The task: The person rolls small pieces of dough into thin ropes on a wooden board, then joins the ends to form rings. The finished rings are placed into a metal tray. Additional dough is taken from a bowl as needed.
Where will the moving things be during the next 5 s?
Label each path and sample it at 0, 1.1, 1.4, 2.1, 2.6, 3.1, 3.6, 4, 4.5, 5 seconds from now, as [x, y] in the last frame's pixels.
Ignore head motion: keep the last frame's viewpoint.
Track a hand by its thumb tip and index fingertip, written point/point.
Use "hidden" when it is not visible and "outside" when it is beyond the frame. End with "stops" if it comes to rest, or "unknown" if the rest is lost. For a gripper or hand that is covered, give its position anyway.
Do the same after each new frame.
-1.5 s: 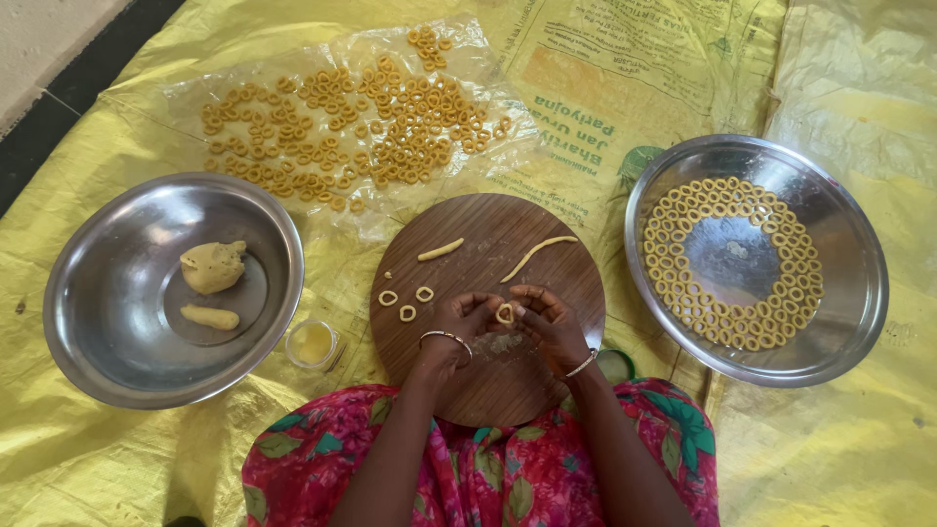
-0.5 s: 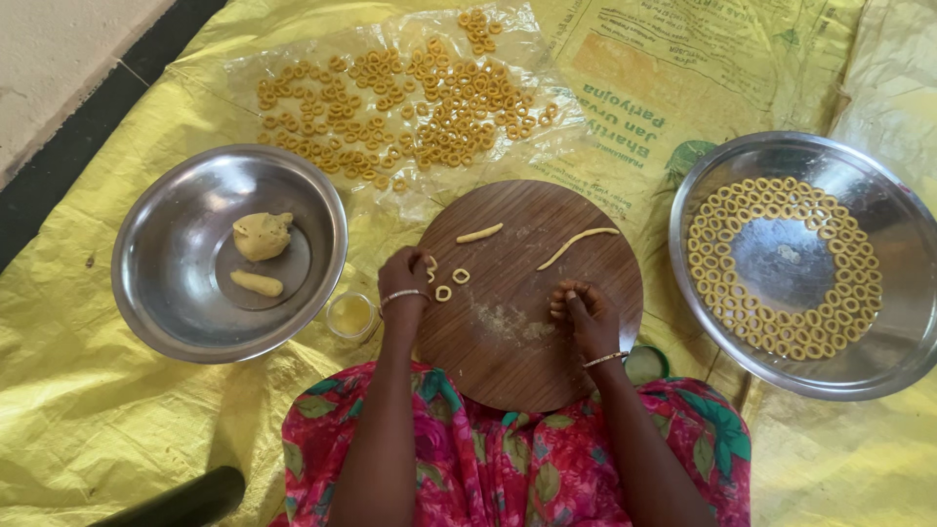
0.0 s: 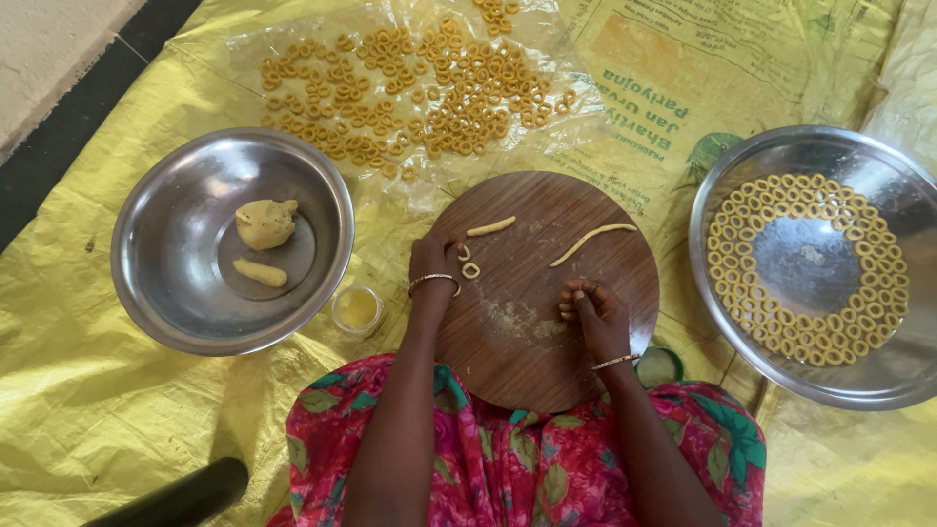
rolled dough rope: [590, 236] [590, 236] [577, 242] [547, 312] [524, 305] [522, 316] [543, 301] [545, 271] [547, 292] [541, 295]
left hand: [458, 245]/[457, 243] [505, 262]/[499, 261] [528, 285]/[525, 273] [490, 294]/[485, 287] [474, 270]/[474, 276] [476, 274]/[470, 274] [475, 269]/[479, 265] [472, 266]/[477, 263] stops
right hand: [579, 292]/[571, 286] [607, 244]/[611, 221] [612, 246]/[615, 233] [585, 305]/[581, 294] [568, 295]/[561, 279] [555, 302]/[550, 285] [564, 330]/[583, 292] [556, 293]/[583, 255] [553, 320]/[577, 278] [540, 327]/[566, 284]

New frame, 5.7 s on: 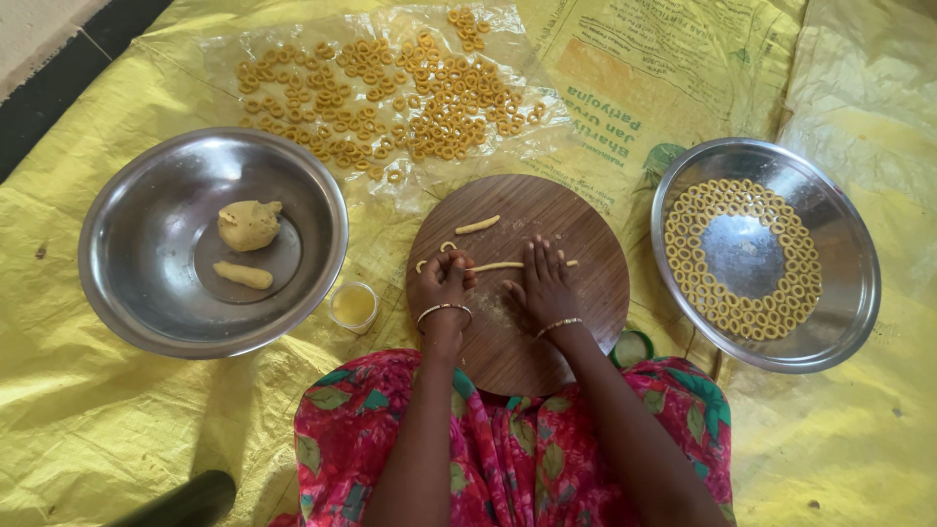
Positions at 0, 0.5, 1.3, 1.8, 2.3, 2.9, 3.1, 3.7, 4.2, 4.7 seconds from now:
rolled dough rope: [517, 265] [519, 292] [527, 287] [521, 305] [524, 299] [507, 304] [507, 304] [484, 306] [496, 242] [537, 266]
short dough strip: [477, 225] [477, 225] [477, 225] [477, 225] [477, 225] [477, 225] [477, 225] [477, 225] [477, 225] [539, 251]
left hand: [460, 258]/[462, 254] [459, 255]/[461, 252] [464, 255]/[457, 251] [462, 256]/[459, 254] [456, 262]/[460, 258] [465, 268]/[466, 261] [464, 267]/[470, 263] [453, 263]/[461, 259] [438, 257]/[445, 254] [441, 262]/[444, 258]
right hand: [508, 283]/[533, 244] [499, 335]/[512, 290] [479, 319]/[494, 274] [538, 330]/[534, 312] [585, 291]/[583, 281] [593, 280]/[596, 264] [588, 264]/[591, 256] [498, 316]/[488, 295] [510, 222]/[499, 211] [541, 263]/[539, 240]

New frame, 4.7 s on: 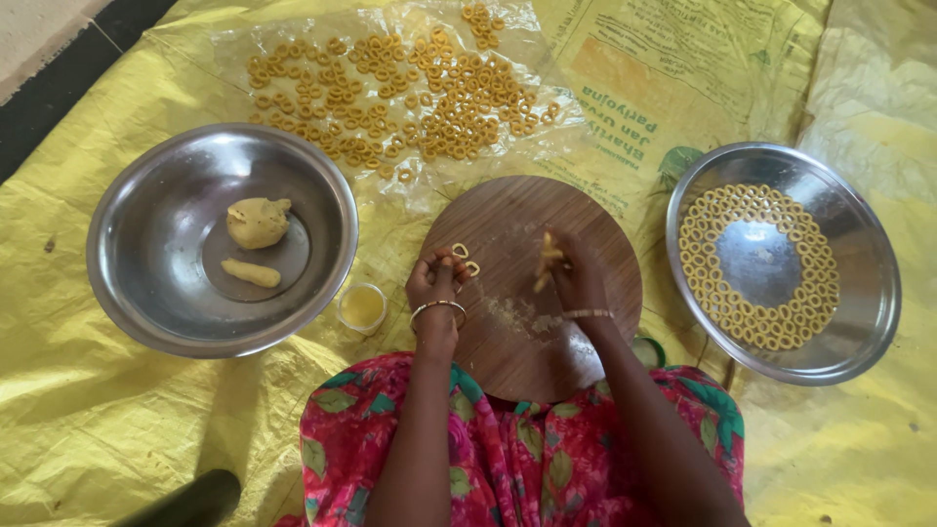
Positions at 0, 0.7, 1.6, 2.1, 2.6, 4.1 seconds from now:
rolled dough rope: [546, 263] hidden hidden hidden [512, 275] [546, 309]
left hand: [448, 258]/[452, 254] [463, 276]/[464, 267] [505, 280]/[505, 258] [451, 247]/[464, 248] [453, 253]/[469, 256] [417, 247]/[426, 242]
right hand: [550, 260]/[549, 237] [518, 213]/[538, 180] [524, 251]/[535, 218] [518, 270]/[535, 230] [509, 238]/[521, 199] [544, 346]/[555, 302]

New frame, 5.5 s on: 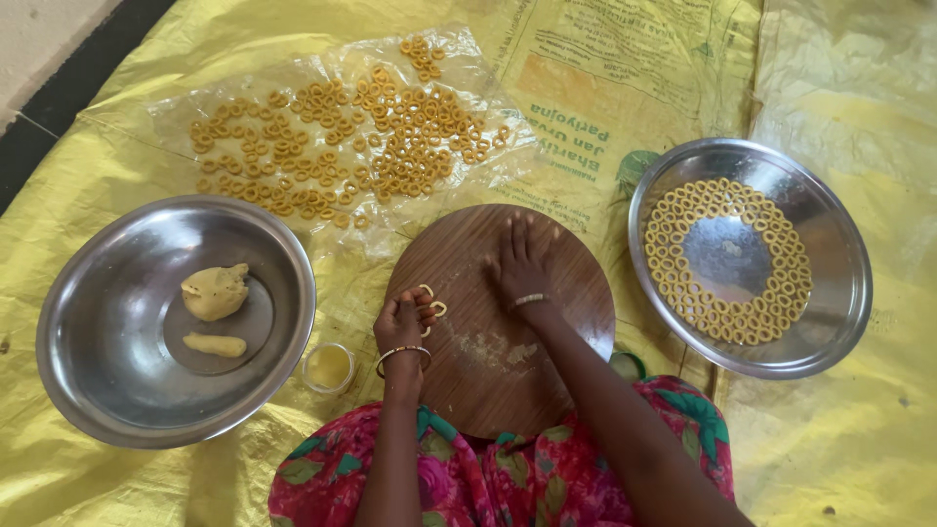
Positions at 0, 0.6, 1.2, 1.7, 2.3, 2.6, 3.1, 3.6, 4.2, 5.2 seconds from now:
rolled dough rope: hidden [534, 276] [523, 323] [508, 311] [492, 299] [501, 303] [512, 328] [532, 322] [535, 337] [536, 309]
left hand: [406, 292]/[421, 293] [407, 284]/[425, 286] [405, 287]/[423, 287] [408, 290]/[424, 289] [412, 288]/[428, 288] [412, 289]/[428, 289] [417, 289]/[433, 291] [421, 288]/[437, 291] [424, 289]/[440, 291] [431, 293]/[445, 295]
right hand: [486, 259]/[507, 221] [468, 265]/[483, 225] [536, 313]/[531, 299] [461, 265]/[464, 225] [483, 274]/[489, 231] [498, 289]/[517, 246] [526, 345]/[519, 326] [525, 341]/[544, 298] [503, 389]/[499, 340] [547, 313]/[542, 297]

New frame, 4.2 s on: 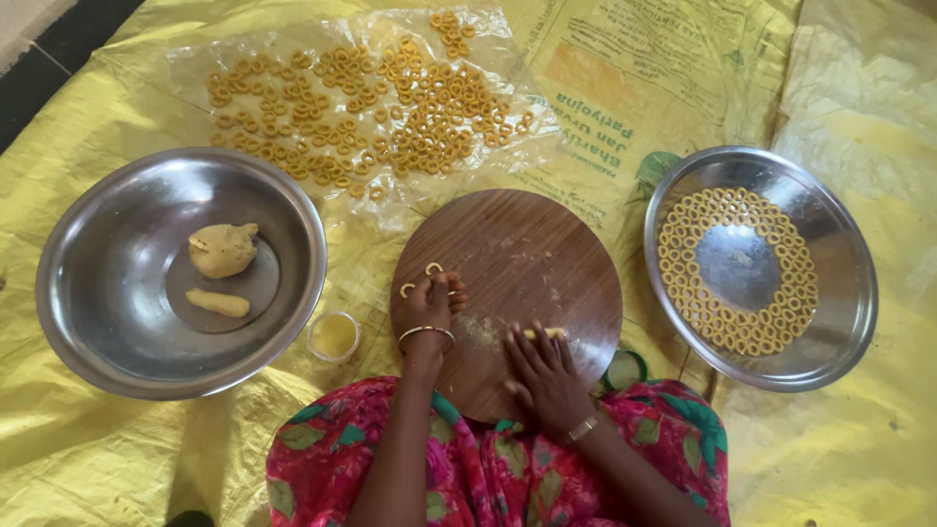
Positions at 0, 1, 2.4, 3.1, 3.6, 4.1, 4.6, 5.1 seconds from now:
rolled dough rope: [545, 334] [547, 307] [535, 298] [539, 320] [542, 336] [541, 329] [539, 323] [531, 323]
right hand: [506, 380]/[509, 332] [558, 312]/[556, 296] [478, 332]/[495, 286] [514, 300]/[535, 263] [493, 386]/[508, 336] [486, 304]/[502, 261] [549, 320]/[546, 312] [494, 287]/[532, 250]

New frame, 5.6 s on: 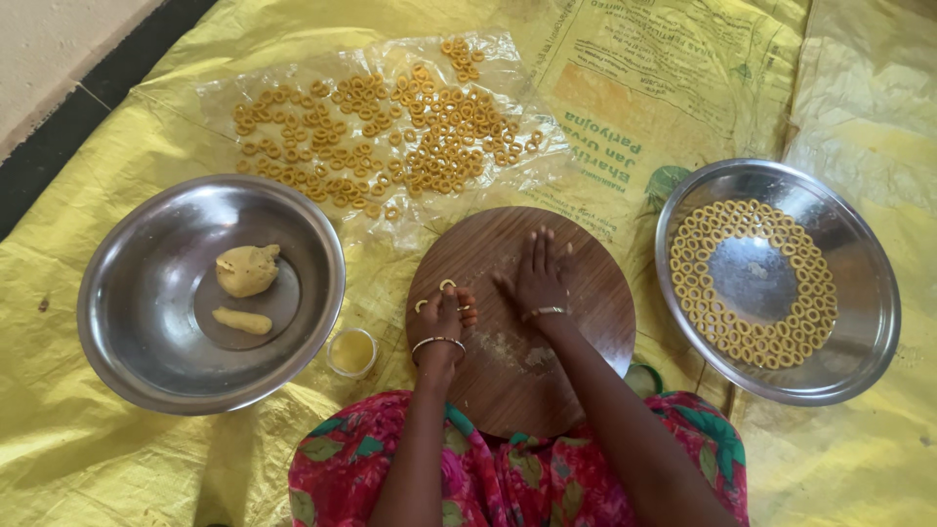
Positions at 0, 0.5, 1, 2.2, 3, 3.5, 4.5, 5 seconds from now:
rolled dough rope: [536, 330] [527, 330] hidden hidden hidden hidden [554, 316] [572, 315]
right hand: [496, 275]/[535, 234] [540, 339]/[529, 325] [513, 300]/[538, 257] [527, 348]/[525, 323] [516, 270]/[545, 233] [524, 309]/[532, 265] [545, 333]/[562, 297] [518, 343]/[543, 298]

